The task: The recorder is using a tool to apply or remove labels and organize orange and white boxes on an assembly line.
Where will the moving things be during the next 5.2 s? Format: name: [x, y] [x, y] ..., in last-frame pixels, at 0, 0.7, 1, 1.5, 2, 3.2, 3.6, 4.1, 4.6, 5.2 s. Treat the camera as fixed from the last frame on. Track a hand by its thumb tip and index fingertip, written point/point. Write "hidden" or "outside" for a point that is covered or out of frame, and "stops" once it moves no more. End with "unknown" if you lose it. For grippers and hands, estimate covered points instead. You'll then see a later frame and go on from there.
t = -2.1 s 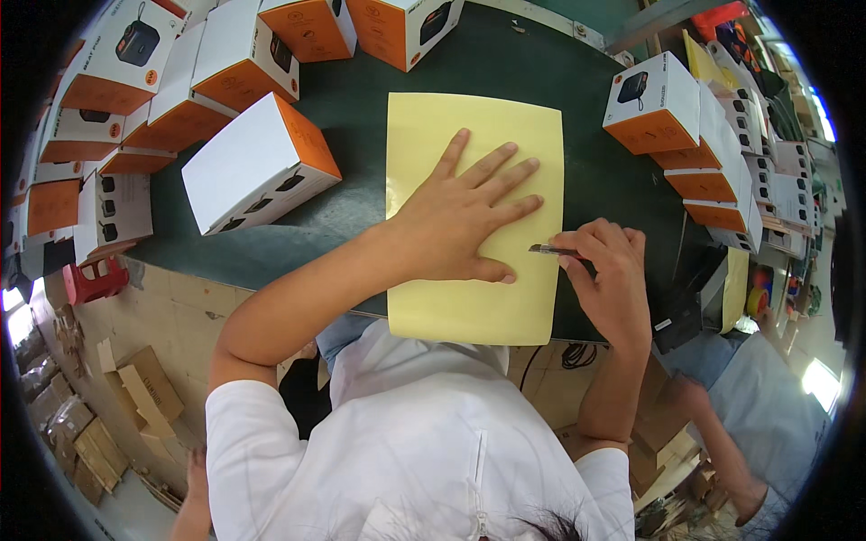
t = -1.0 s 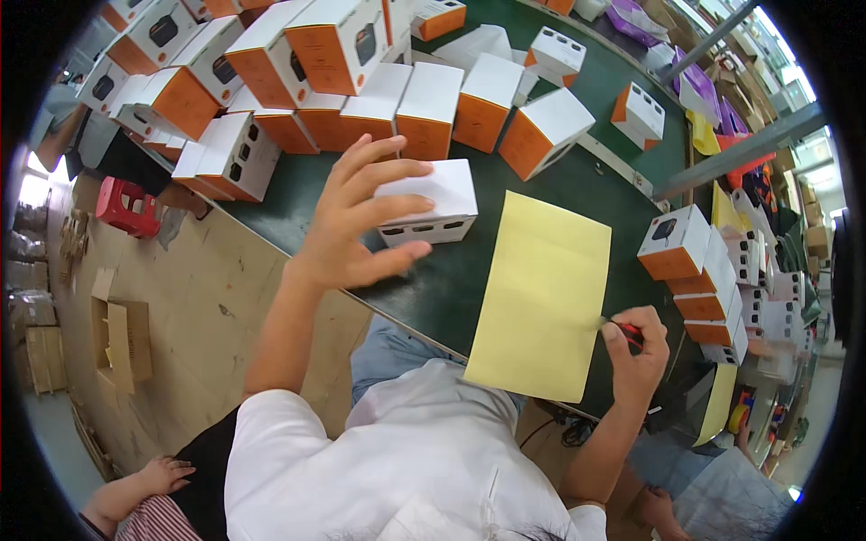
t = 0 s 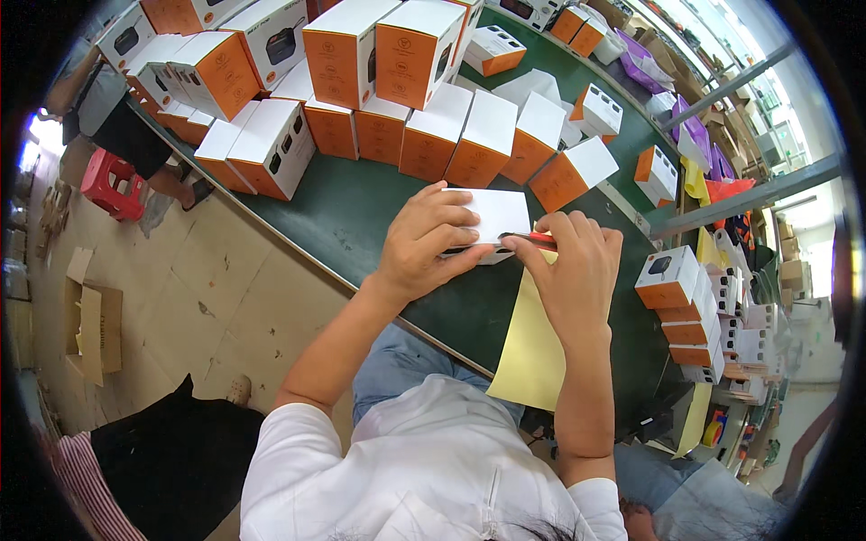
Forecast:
red utility knife: [541, 239] [525, 273] [628, 326] [611, 361] [607, 363] [618, 365] [637, 384] [610, 346] [587, 331] [584, 307]
orange and white box: [482, 225] [483, 223] [464, 218] [464, 218] [464, 218] [464, 218] [464, 218] [481, 282] [497, 309] [493, 314]
left hand: [484, 249]/[471, 238] [478, 248]/[479, 240] [509, 296]/[515, 291] [561, 370]/[589, 320] [561, 371]/[591, 321] [564, 372]/[590, 321] [557, 326]/[580, 275] [438, 244]/[464, 232] [452, 268]/[483, 264] [449, 272]/[481, 268]
right hand: [514, 244]/[545, 236] [517, 263]/[513, 242] [623, 333]/[627, 313] [608, 361]/[610, 354] [603, 362]/[604, 358] [601, 359]/[613, 360] [618, 376]/[631, 377] [586, 344]/[602, 344] [564, 328]/[582, 327] [552, 320]/[586, 308]

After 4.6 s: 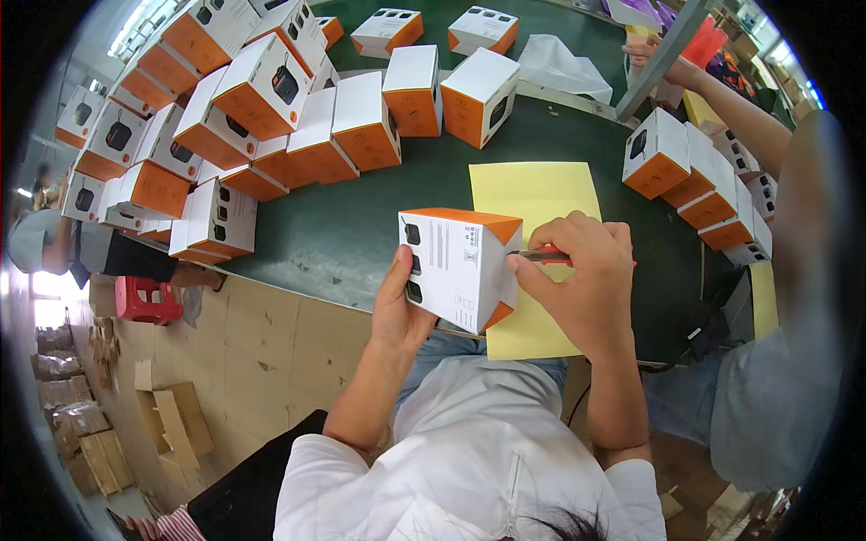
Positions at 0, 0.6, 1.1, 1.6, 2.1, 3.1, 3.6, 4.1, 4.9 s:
red utility knife: [549, 256] [541, 229] [598, 249] [595, 255] [594, 269] [595, 278] [568, 286] [569, 288] [578, 291]
orange and white box: [459, 268] [454, 275] [586, 116] [657, 161] [657, 161] [657, 161] [657, 161] [657, 161] hidden
orange and white box: [482, 31] [482, 31] [482, 31] [482, 31] [534, 56] [362, 195] stops
left hand: [396, 247]/[426, 231] [393, 252]/[424, 235] [594, 106]/[561, 70] [643, 119]/[629, 117] [561, 61]/[524, 18] [505, 286]/[525, 262] [523, 299]/[554, 256] [525, 303]/[554, 256] [535, 280]/[553, 256]
right hand: [520, 262]/[541, 253] [509, 258]/[544, 229] [626, 216]/[614, 216] [617, 222]/[612, 226] [613, 237]/[608, 240] [590, 283]/[588, 264] [568, 289]/[560, 281] [568, 294]/[558, 285] [547, 301]/[560, 292]

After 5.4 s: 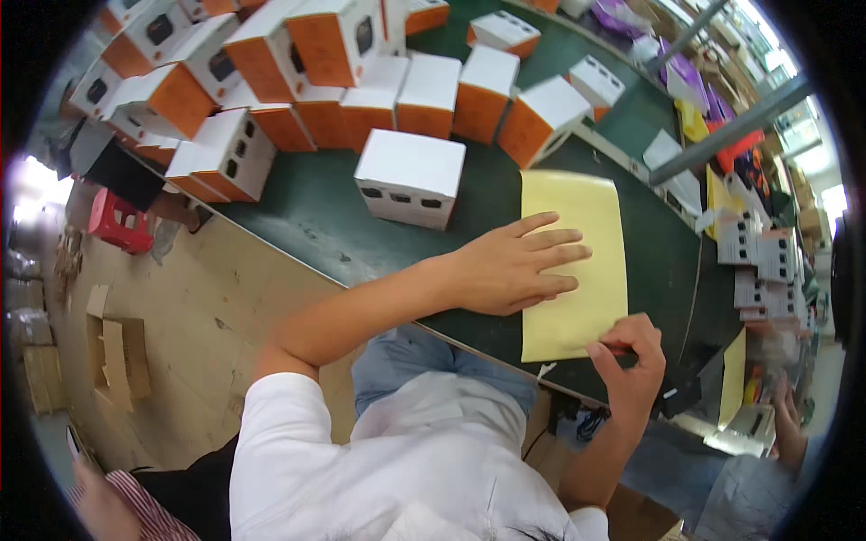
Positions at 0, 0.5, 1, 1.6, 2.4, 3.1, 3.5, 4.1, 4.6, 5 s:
red utility knife: [620, 349] [575, 298] [519, 227] [545, 195] [611, 279] [590, 326] [590, 331] [641, 351] [599, 333] [570, 319]
orange and white box: [410, 179] [432, 204] [429, 206] [436, 201] [432, 199] [432, 199] [432, 199] [432, 199] [459, 277] [469, 288]
left hand: [536, 296]/[571, 283] [425, 233]/[434, 205] [435, 249]/[432, 207] [446, 221]/[430, 207] [440, 221]/[444, 208] [540, 346]/[570, 288] [542, 350]/[572, 288] [517, 281]/[530, 217] [416, 254]/[426, 208] [417, 257]/[443, 227]
right hand: [587, 350]/[604, 346] [539, 300]/[559, 298] [476, 225]/[499, 224] [496, 211]/[513, 198] [618, 286]/[614, 258] [586, 330]/[585, 323] [567, 334]/[582, 329] [614, 344]/[627, 345] [564, 327]/[583, 329] [533, 318]/[554, 318]

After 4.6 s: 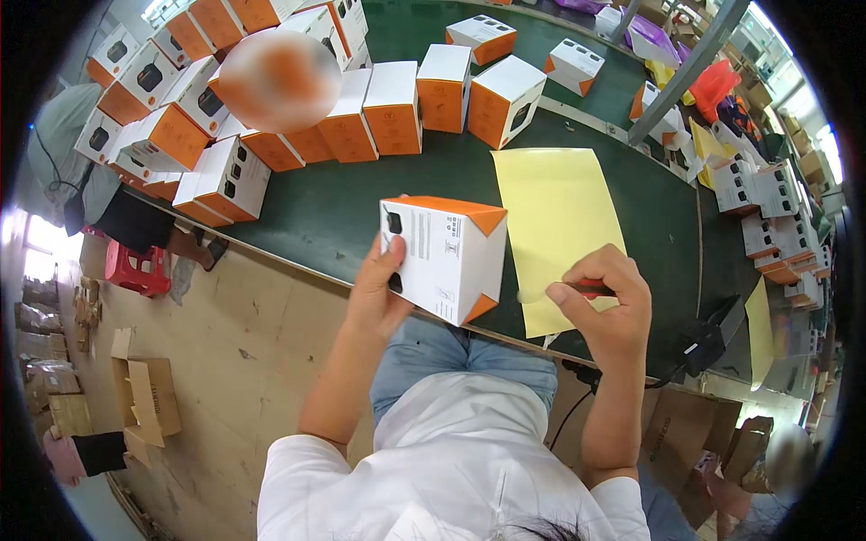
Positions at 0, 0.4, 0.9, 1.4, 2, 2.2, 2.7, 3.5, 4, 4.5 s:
red utility knife: [590, 288] [557, 278] [553, 274] [604, 264] [605, 260] [596, 264] [597, 267] [649, 259] [645, 285] [605, 282]
orange and white box: [442, 257] [456, 268] [456, 272] [494, 230] [705, 215] stops
orange and white box: [656, 111] [656, 111] [656, 111] [656, 111] [656, 111] [651, 121] [674, 138] [390, 170] [385, 163] [385, 163]
left hand: [398, 241]/[407, 202] [401, 245]/[426, 217] [398, 247]/[429, 229] [471, 210]/[461, 166] [712, 196]/[710, 180] [666, 116]/[626, 97] [684, 137]/[651, 110] [389, 211]/[333, 154] [540, 290]/[559, 226] unknown
right hand: [552, 288]/[572, 286] [518, 283]/[540, 281] [493, 290]/[536, 276] [616, 210]/[604, 218] [635, 239]/[631, 243] [620, 240]/[617, 242] [620, 243]/[617, 245] [666, 245]/[672, 216] [638, 288]/[639, 274] [606, 285]/[601, 276]

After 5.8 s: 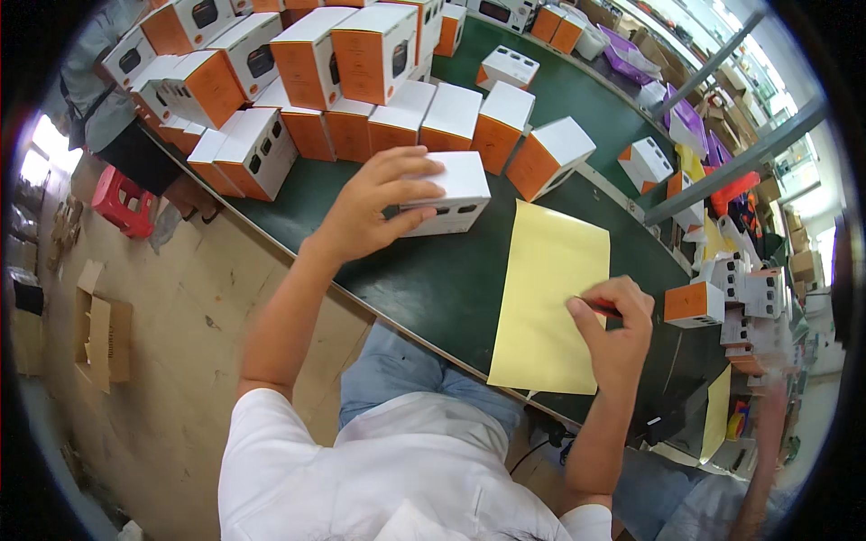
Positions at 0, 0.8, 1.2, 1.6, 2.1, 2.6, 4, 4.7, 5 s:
red utility knife: [604, 308] [514, 211] [495, 258] [498, 235] [615, 337] [609, 349] [614, 367] [625, 364] [595, 335]
orange and white box: [441, 193] [451, 201] [452, 201] [454, 202] [428, 195] [428, 195] [428, 195] [441, 213] [466, 278]
left hand: [429, 217]/[436, 195] [458, 225]/[442, 208] [454, 221]/[436, 193] [459, 229]/[452, 207] [544, 331]/[564, 299] [535, 346]/[574, 282] [545, 372]/[571, 305] [429, 213]/[434, 158] [425, 236]/[450, 211]
right hand: [574, 302]/[590, 303] [477, 210]/[498, 209] [479, 227]/[478, 210] [480, 226]/[480, 205] [617, 341]/[616, 332] [604, 351]/[607, 344] [593, 364]/[608, 362] [597, 353]/[614, 353] [559, 333]/[578, 331]

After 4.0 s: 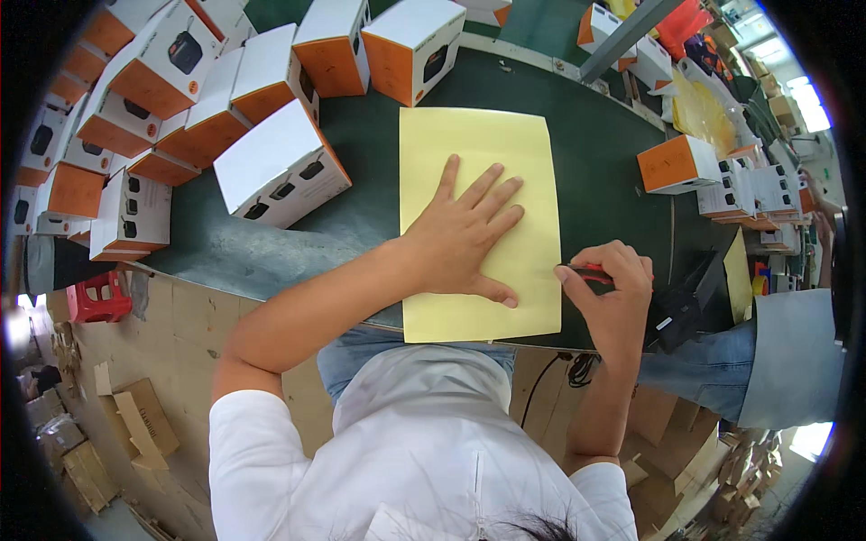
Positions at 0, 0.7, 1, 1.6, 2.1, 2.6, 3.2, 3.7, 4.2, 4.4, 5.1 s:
red utility knife: [593, 273] [597, 276] [531, 259] [486, 245] [567, 232] [554, 234] [554, 243] [554, 240] [609, 273] [612, 262] [574, 279]
orange and white box: [281, 165] [299, 178] [365, 231] [384, 243] [531, 151] [643, 159] [647, 173] stops
orange and white box: [413, 49] [413, 49] [413, 49] [413, 49] [413, 49] [413, 49] [392, 50] [304, 230] [361, 133] [421, 124] [410, 117]
left hand: [510, 299]/[516, 209] [279, 188]/[258, 128] [291, 214]/[313, 168] [316, 219]/[337, 177] [505, 131]/[497, 66] [662, 152]/[653, 114] [387, 79]/[365, 28] [329, 310]/[306, 167] [322, 179]/[352, 92] [404, 141]/[422, 70] [510, 314]/[535, 227]
right hand: [565, 275]/[582, 269] [555, 271]/[578, 266] [478, 271]/[504, 260] [430, 265]/[480, 243] [598, 193]/[583, 198] [590, 204]/[573, 196] [580, 209]/[568, 197] [575, 214]/[564, 189] [605, 261]/[623, 212] [604, 267]/[610, 248] [572, 279]/[574, 276]

